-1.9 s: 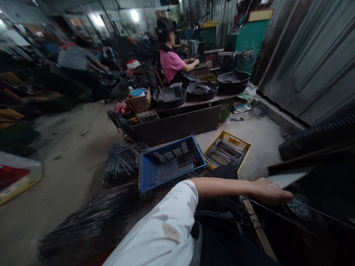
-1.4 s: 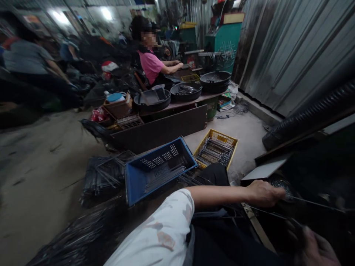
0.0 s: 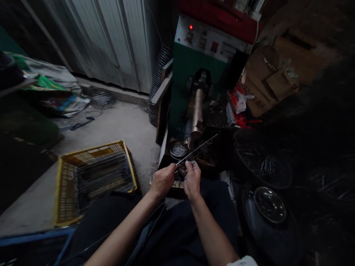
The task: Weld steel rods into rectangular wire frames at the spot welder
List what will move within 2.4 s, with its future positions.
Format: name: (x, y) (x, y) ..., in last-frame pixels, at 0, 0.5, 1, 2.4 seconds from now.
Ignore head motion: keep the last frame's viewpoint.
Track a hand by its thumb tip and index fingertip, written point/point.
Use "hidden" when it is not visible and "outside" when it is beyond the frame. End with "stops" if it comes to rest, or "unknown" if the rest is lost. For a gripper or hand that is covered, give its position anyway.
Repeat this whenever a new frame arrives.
rectangular wire frame: (195, 153) (196, 147) (197, 144) (200, 143)
left hand: (173, 169)/(175, 172) (176, 162)/(177, 165) (176, 159)/(179, 162) (184, 154)/(183, 158)
right hand: (187, 161)/(188, 164) (188, 154)/(190, 157) (189, 151)/(191, 154) (197, 149)/(195, 155)

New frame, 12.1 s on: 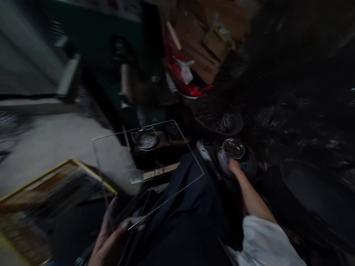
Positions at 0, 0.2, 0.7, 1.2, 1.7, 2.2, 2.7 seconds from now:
rectangular wire frame: (148, 166) (145, 168) (143, 161) (145, 159) (142, 156) (134, 140) (121, 110)
thin steel cross rod: hidden hidden (151, 162) (148, 158) (147, 156) (140, 142) (125, 111)
left hand: (126, 223)/(113, 201) (118, 225)/(109, 202) (119, 219)/(110, 195) (112, 213)/(108, 194) (111, 207)/(106, 191) (109, 186)/(100, 171) (97, 143)/(89, 129)
right hand: (227, 163)/(224, 161) (227, 160)/(224, 159) (166, 197)/(152, 178) (166, 193)/(150, 176) (164, 189)/(149, 171) (156, 171)/(146, 156) (145, 131)/(143, 124)

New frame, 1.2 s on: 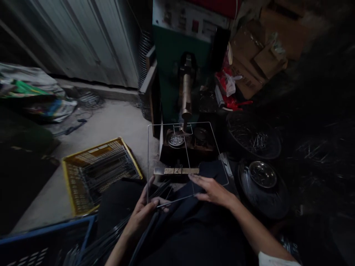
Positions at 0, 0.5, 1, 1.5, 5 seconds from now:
rectangular wire frame: (186, 159) (184, 155) (181, 139) (177, 112) hidden
thin steel cross rod: (188, 159) (187, 156) (185, 143) (179, 113) hidden
left hand: (158, 198)/(152, 179) (157, 193)/(151, 175) (159, 174)/(151, 157) (156, 135)/(151, 121) unknown
right hand: (196, 197)/(188, 176) (196, 193)/(187, 172) (191, 173)/(187, 157) (189, 134)/(188, 127) (226, 155)/(226, 155)

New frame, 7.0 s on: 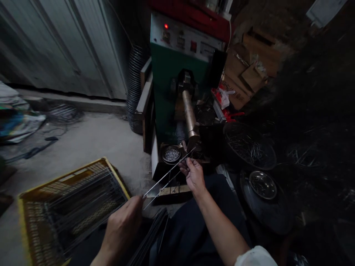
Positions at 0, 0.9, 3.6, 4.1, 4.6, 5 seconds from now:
rectangular wire frame: (168, 176) (167, 172) hidden hidden (189, 175) (192, 171)
short steel pin: hidden hidden (235, 175) (225, 186) (235, 191) (199, 175)
left hand: (141, 204)/(144, 206) (142, 197)/(146, 196) unknown
right hand: (187, 157)/(187, 160) (187, 154)/(187, 156) (236, 173)/(237, 174) (223, 189)/(221, 187) (237, 193)/(233, 192) (201, 176)/(200, 178)

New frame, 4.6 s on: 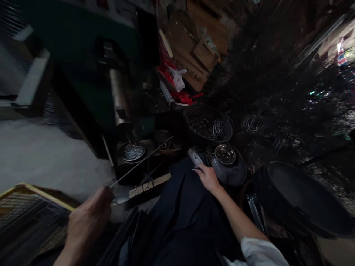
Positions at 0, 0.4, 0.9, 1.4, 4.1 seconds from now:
rectangular wire frame: (142, 170) (144, 164) (138, 152) (138, 144) hidden
short steel pin: (195, 169) (151, 166) (130, 161) (132, 153) hidden
left hand: (110, 194)/(107, 201) (115, 188)/(117, 196) (115, 178)/(118, 186) (118, 168)/(121, 175) outside
right hand: (197, 170)/(194, 171) (152, 167)/(155, 169) (129, 160)/(134, 163) (130, 151)/(135, 154) (136, 226)/(140, 226)

